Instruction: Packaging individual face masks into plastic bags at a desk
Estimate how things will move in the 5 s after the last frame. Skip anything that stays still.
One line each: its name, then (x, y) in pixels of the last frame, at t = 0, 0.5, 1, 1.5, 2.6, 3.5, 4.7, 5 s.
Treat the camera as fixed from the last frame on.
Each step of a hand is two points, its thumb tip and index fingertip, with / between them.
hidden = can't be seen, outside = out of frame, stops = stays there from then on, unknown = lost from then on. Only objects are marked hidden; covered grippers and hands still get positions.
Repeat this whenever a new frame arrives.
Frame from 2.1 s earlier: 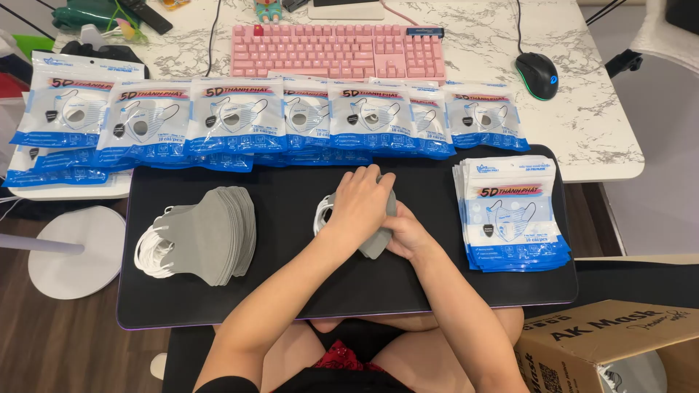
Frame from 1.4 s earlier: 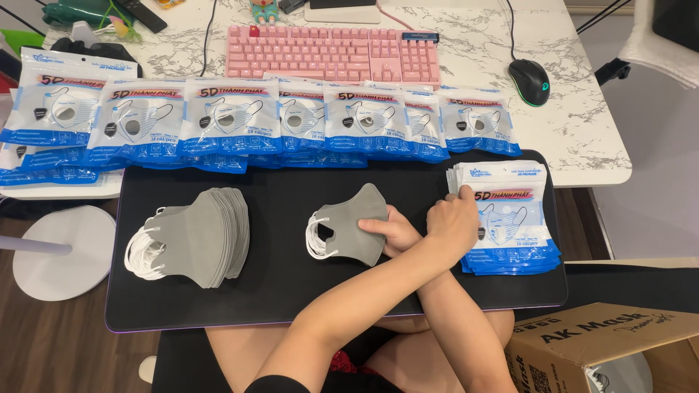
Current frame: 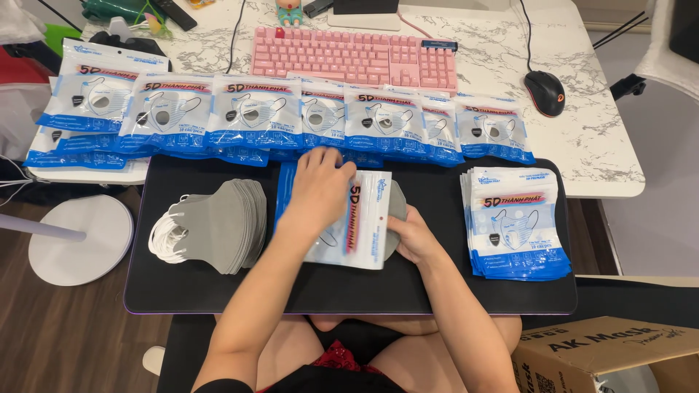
bunch of gray face masks: (394, 213) (382, 216) (378, 217) (378, 220) (394, 224) hidden hidden hidden
blue and white plastic mask bag: (336, 215) (317, 206) (315, 207) (312, 215) (342, 199) (369, 206) (383, 253) (357, 268)
left hand: (345, 181)/(348, 177) (352, 235)/(362, 192) (353, 230)/(353, 207) (352, 226)/(355, 220) (369, 232)/(373, 215) (392, 267)/(404, 243) (362, 273)/(374, 243) (340, 247)/(336, 248)
right hand: (373, 215)/(370, 208) (377, 212)/(374, 209) (374, 215)/(373, 216) (381, 218)/(378, 219) (378, 225)/(396, 222) (370, 233)/(383, 235) (407, 257)/(399, 242) (407, 257)/(422, 220)

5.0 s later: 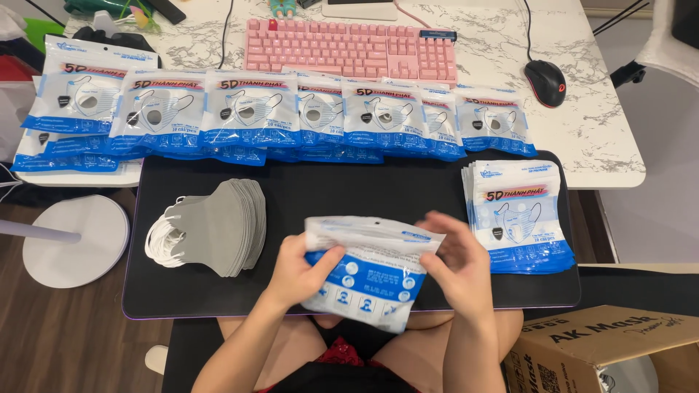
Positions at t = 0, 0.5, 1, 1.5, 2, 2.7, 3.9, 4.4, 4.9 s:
blue and white plastic mask bag: (366, 271) (358, 260) (358, 266) (362, 273) (357, 281) (365, 281) (354, 284) (351, 231) (373, 241)
left hand: (347, 248)/(343, 250) (328, 225)/(332, 229) (329, 229)/(333, 228) (337, 236)/(337, 230) (335, 236)/(336, 240) (342, 237)/(344, 241) (337, 234)/(337, 243) (306, 223)/(301, 220) (269, 256)/(321, 221)
right hand: (416, 257)/(430, 218) (390, 227)/(393, 227) (395, 230)/(400, 238) (392, 234)/(398, 239) (383, 248)/(387, 247) (380, 239)/(382, 242) (365, 240)/(371, 244) (326, 339)/(345, 262) (408, 265)/(409, 244)

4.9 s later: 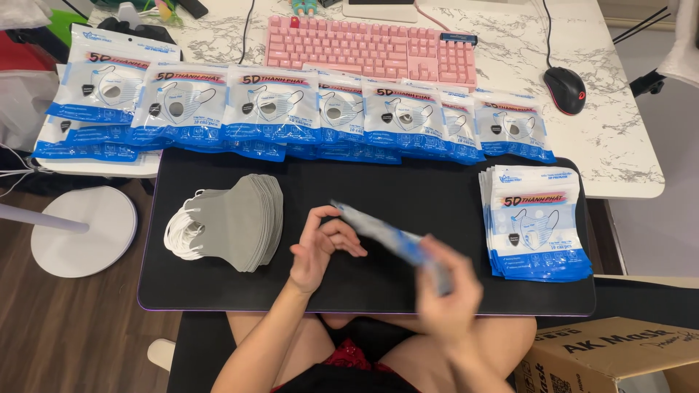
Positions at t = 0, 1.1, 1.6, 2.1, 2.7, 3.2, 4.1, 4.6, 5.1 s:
blue and white plastic mask bag: (391, 240) (524, 124) stops
gray face masks with white loops: hidden hidden hidden (235, 220) (265, 234) (389, 208) (386, 205) (393, 217) (384, 212)
gray face mask: hidden hidden hidden hidden hidden hidden (239, 222) (239, 222) (255, 225)
left hand: (291, 250)/(340, 218) (355, 240)/(366, 229) (330, 247)/(329, 238) (231, 196)/(230, 183) (250, 223)/(243, 225) (384, 193)/(385, 171) (326, 288)/(324, 277) (246, 197)/(235, 175) (236, 191)/(226, 192)
right hand: (427, 266)/(429, 244) (420, 177)/(423, 172) (407, 201)/(390, 188) (422, 200)/(390, 187) (399, 207)/(378, 196) (390, 206)/(378, 198) (395, 198)/(383, 190) (397, 208)/(379, 194) (398, 198)/(379, 183)

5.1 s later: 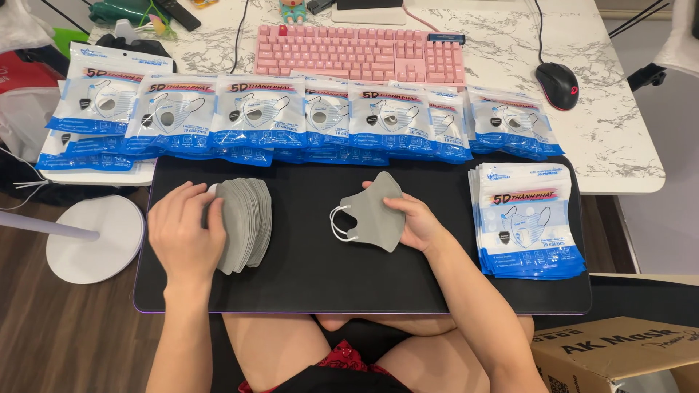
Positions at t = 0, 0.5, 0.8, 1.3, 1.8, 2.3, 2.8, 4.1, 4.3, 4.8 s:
gray face masks with white loops: (371, 213) (372, 219) (388, 197) (376, 215) (377, 213) (380, 214) (374, 212) (373, 216) (373, 214) (382, 214)
gray face mask: (226, 228) (286, 241) (374, 224) hidden hidden hidden hidden hidden hidden hidden
gray face mask: hidden hidden (216, 223) (216, 223) (216, 223) (216, 223) (216, 223) (223, 227) (277, 234) (381, 213)
left hand: (221, 196)/(212, 197) (257, 238)/(254, 232) (372, 209)/(375, 192) (365, 195)/(368, 184) (363, 193)/(368, 183) (368, 197)/(372, 186) (281, 212)/(274, 193) (197, 216)/(189, 224) (248, 223)/(241, 212) (372, 195)/(373, 186)
right hand: (384, 198)/(366, 185) (382, 207)/(364, 193) (387, 196)/(369, 188) (384, 208)/(368, 197) (381, 208)/(369, 198) (381, 208)/(370, 198) (381, 202)/(370, 189) (382, 209)/(366, 196) (380, 205)/(368, 191) (396, 189)/(377, 185)

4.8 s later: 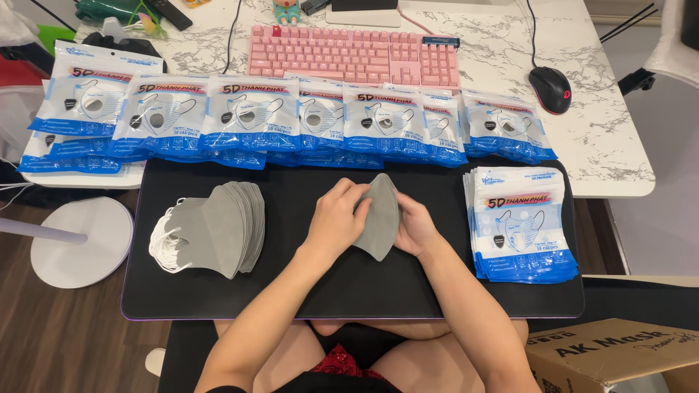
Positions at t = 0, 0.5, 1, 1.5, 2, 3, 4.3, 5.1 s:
gray face mask: (208, 231) (208, 231) (208, 231) (208, 231) (223, 228) (351, 244) hidden hidden
left hand: (367, 198)/(368, 189) (368, 197)/(368, 187) (311, 217)/(305, 198) (228, 202)/(225, 189) (219, 202)/(208, 194) (339, 211)/(335, 198) (373, 192)/(370, 187) (248, 195)/(251, 179)
right hand: (392, 192)/(372, 188) (375, 212)/(368, 201) (374, 209)/(364, 193) (376, 214)/(362, 191) (379, 210)/(367, 185) (380, 208)/(367, 187) (376, 211)/(371, 199) (374, 212)/(365, 188)

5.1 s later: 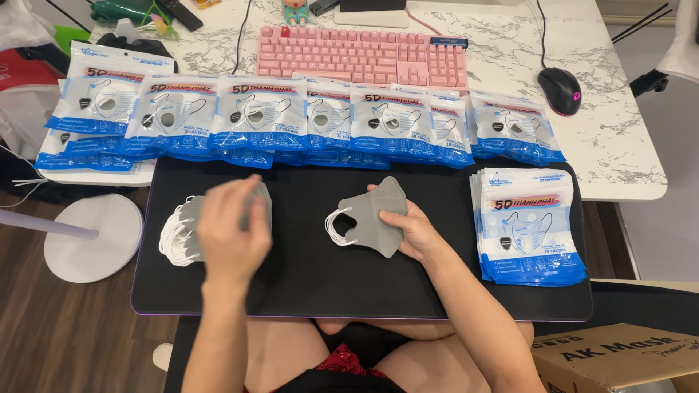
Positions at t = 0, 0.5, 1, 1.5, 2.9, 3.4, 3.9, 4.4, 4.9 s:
gray face masks with white loops: (374, 218) (373, 218) (377, 222) (376, 235) (376, 231) (371, 228) (374, 227) (381, 228) (381, 229)
gray face mask: (199, 227) (199, 227) (199, 227) (199, 227) (199, 227) (205, 208) (197, 196) (382, 216) hidden
left hand: (256, 195)/(259, 180) (242, 197)/(240, 182) (232, 202)/(245, 185) (232, 211)/(247, 195) (223, 203)/(231, 187) (238, 225)/(217, 203) (210, 238)/(194, 236) (377, 208)/(375, 197) (381, 209)/(371, 200)
right hand: (379, 213)/(370, 189) (379, 215)/(369, 189) (382, 219)/(372, 194) (381, 233)/(371, 208) (382, 228)/(374, 203) (378, 227)/(366, 202) (384, 217)/(371, 198) (404, 201)/(380, 198) (379, 224)/(374, 208)

